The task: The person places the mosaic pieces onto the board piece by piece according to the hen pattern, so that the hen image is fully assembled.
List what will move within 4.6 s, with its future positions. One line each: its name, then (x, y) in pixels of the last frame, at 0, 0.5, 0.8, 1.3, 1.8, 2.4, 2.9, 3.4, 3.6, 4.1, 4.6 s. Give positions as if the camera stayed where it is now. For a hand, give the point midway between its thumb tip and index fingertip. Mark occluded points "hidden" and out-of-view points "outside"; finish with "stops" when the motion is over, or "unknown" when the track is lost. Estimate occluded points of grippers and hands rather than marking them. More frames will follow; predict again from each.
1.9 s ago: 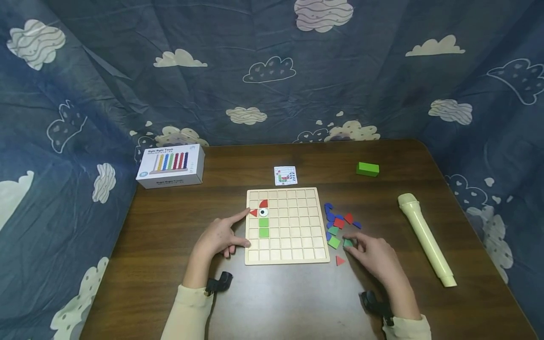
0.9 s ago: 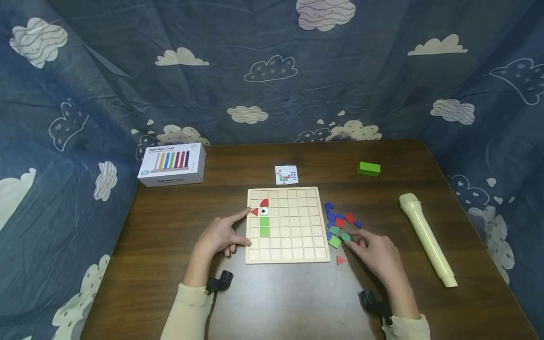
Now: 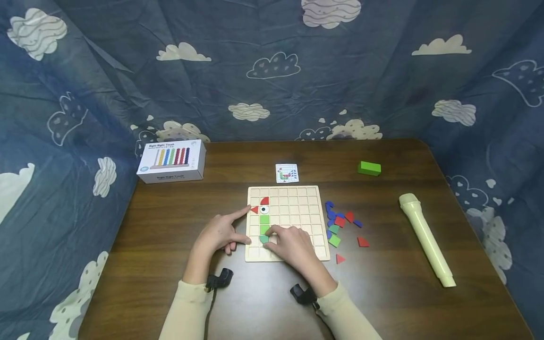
light green square piece: (335, 241) (335, 241) (335, 241) (335, 241) (335, 241) (335, 241) (335, 240) (295, 231) (276, 235) (275, 241) (276, 241)
right hand: (273, 238) (273, 239) (273, 238) (274, 239) (286, 235) (343, 242) (346, 240) (307, 232) (288, 236) (286, 239) (304, 228)

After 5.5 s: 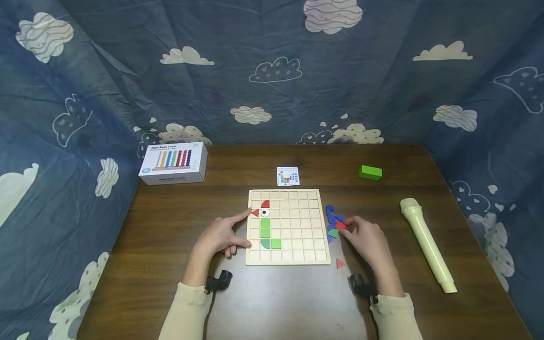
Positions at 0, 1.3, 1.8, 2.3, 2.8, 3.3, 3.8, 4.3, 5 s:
red square piece: (341, 226) (286, 232) stops
red quarter-circle piece: (350, 221) (350, 221) (350, 221) (349, 220) (349, 220) (347, 219) (347, 219) (298, 219) (276, 232)
right hand: (351, 227) (296, 231) (302, 228) (356, 219) (356, 219) (356, 219) (356, 220) (308, 220) (283, 231)

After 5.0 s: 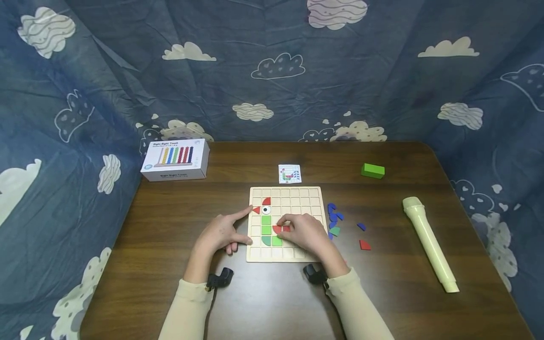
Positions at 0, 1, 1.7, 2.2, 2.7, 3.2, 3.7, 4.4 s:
red quarter-circle piece: (365, 246) hidden (373, 241) (369, 240) (302, 228) (298, 229) stops
right hand: (285, 229) (360, 233) (373, 240) (370, 238) (306, 229) (301, 229) (302, 228) (350, 225)

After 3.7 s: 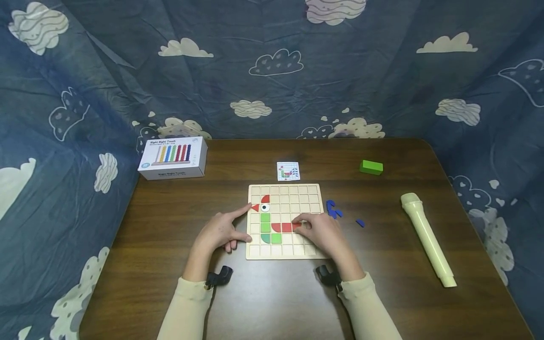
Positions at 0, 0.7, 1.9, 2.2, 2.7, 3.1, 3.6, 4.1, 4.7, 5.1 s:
dark green quarter-circle piece: (334, 228) (334, 228) (336, 227) (334, 226) (331, 228) (341, 230) (342, 231) (292, 234) (286, 237) (287, 237)
right hand: (301, 225) (349, 222) (346, 228) (344, 229) (338, 225) (346, 228) (348, 229) (298, 235) (291, 236) (291, 237)

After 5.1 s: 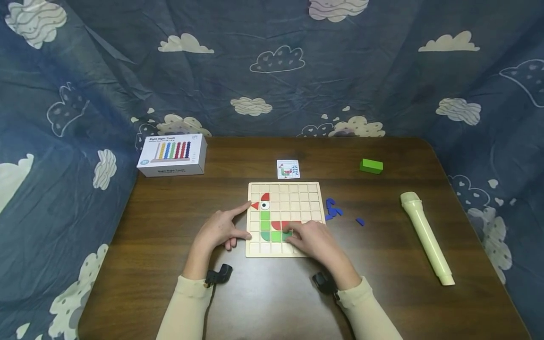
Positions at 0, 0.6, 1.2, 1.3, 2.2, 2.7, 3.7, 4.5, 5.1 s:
red triangle piece: (339, 256) (339, 256) (339, 254) (340, 254) (339, 255) (297, 241) (276, 249) stops
right hand: (291, 235) (349, 230) (342, 253) (342, 253) (344, 252) (305, 241) (281, 247) (289, 225) (346, 210)

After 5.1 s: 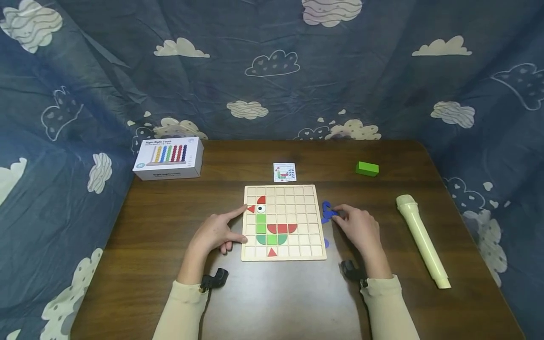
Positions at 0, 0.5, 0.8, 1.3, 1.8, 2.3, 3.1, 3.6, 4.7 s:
blue half-circle piece: (334, 213) (343, 223) (343, 222) (343, 221) (338, 219) (292, 220) stops
right hand: (342, 213) (350, 216) (348, 220) (349, 219) (344, 217) (299, 218) (297, 216) (326, 204) (340, 214)

